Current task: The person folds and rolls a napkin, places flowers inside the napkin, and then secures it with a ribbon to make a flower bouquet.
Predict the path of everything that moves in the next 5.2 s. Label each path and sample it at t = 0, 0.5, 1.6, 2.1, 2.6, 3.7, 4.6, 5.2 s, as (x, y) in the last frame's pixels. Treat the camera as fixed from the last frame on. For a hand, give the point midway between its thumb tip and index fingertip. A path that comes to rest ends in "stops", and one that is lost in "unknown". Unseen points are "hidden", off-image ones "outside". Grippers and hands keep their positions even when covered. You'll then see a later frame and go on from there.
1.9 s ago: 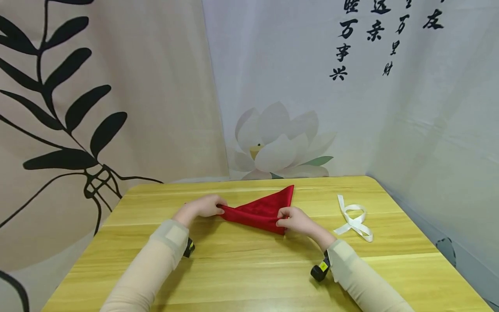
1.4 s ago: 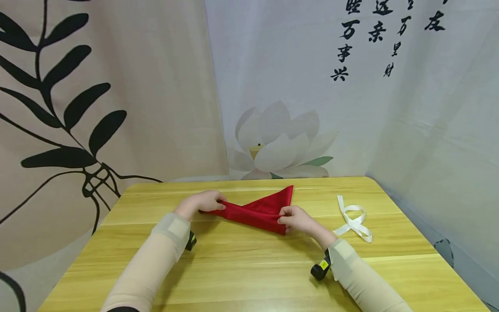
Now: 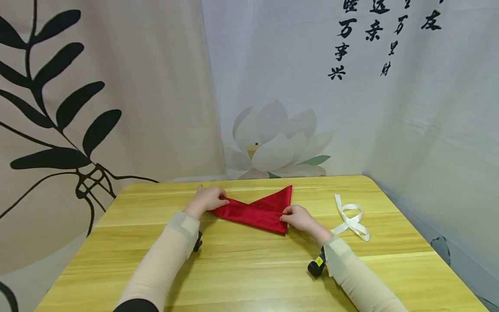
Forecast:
left hand: (223, 201) (220, 199) (240, 207) (253, 222) (253, 224) (251, 231) (247, 224) (246, 222)
right hand: (277, 219) (277, 218) (276, 219) (274, 224) (271, 231) (271, 230) (268, 231) (272, 225)

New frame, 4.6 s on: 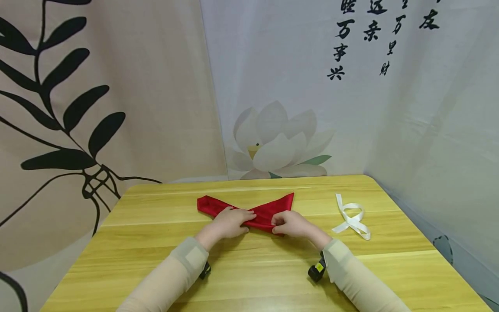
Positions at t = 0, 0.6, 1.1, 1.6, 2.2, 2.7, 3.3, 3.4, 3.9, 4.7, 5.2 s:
left hand: (248, 223) (247, 221) (248, 219) (245, 214) (246, 209) (245, 207) (245, 208) (245, 208) (250, 212) (260, 227) unknown
right hand: (269, 229) (273, 224) (275, 220) (276, 216) (276, 214) (276, 213) (278, 217) (278, 218) (276, 220) (274, 226) (276, 226)

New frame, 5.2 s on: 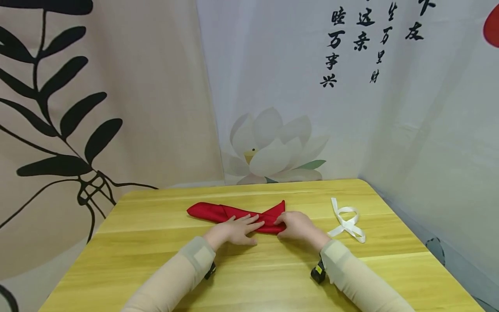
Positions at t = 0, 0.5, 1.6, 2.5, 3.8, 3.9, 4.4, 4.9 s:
right hand: (272, 230) (272, 227) (274, 230) (275, 223) (277, 214) stops

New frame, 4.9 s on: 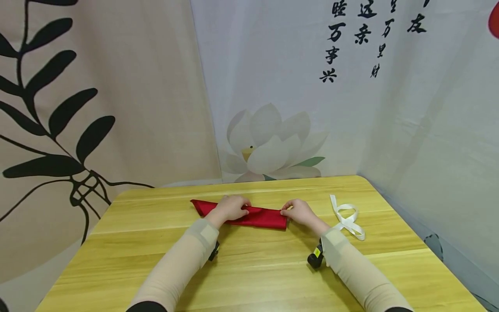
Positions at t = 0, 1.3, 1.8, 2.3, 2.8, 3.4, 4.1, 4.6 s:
red satin napkin: (248, 217) (243, 217) (242, 219) (242, 221) (242, 222) (243, 224) (245, 227) (247, 230)
left hand: (245, 210) (234, 222) (231, 222) (232, 222) (234, 218) (236, 220) (241, 225) (243, 227)
right hand: (277, 212) (275, 218) (273, 228) (267, 237) (266, 239) (263, 246) (262, 255) (262, 258)

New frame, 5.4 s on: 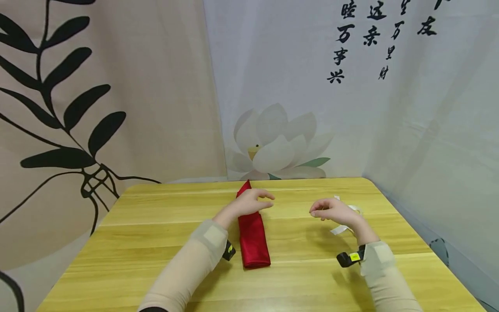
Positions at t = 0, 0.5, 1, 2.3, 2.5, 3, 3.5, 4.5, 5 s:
white ribbon: (345, 225) (345, 225) (351, 223) (331, 219) (327, 219) (321, 221) (314, 210) (287, 196) (271, 200)
left hand: (270, 202) (300, 206) (316, 213) (315, 214) (309, 210) (295, 202) (277, 190) (222, 184) (199, 192)
right hand: (307, 214) (345, 208) (341, 219) (319, 215) (317, 216) (312, 218) (309, 212) (305, 199) (307, 203)

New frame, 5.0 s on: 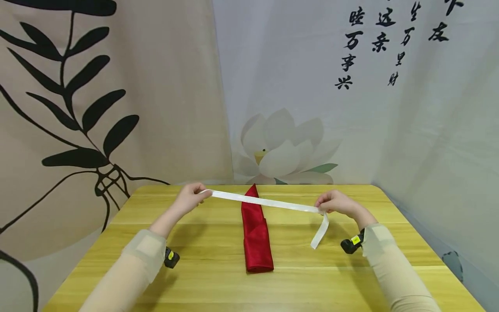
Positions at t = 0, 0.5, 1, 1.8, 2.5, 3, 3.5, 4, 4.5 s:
white ribbon: (275, 204) (264, 214) (258, 224) (256, 226) (255, 228) (253, 228) (251, 228) (251, 227) (253, 218)
left hand: (206, 194) (190, 207) (181, 223) (184, 229) (179, 232) (176, 233) (175, 233) (174, 231) (180, 223)
right hand: (313, 209) (314, 216) (313, 223) (307, 223) (312, 231) (310, 222) (305, 223) (309, 222) (310, 215)

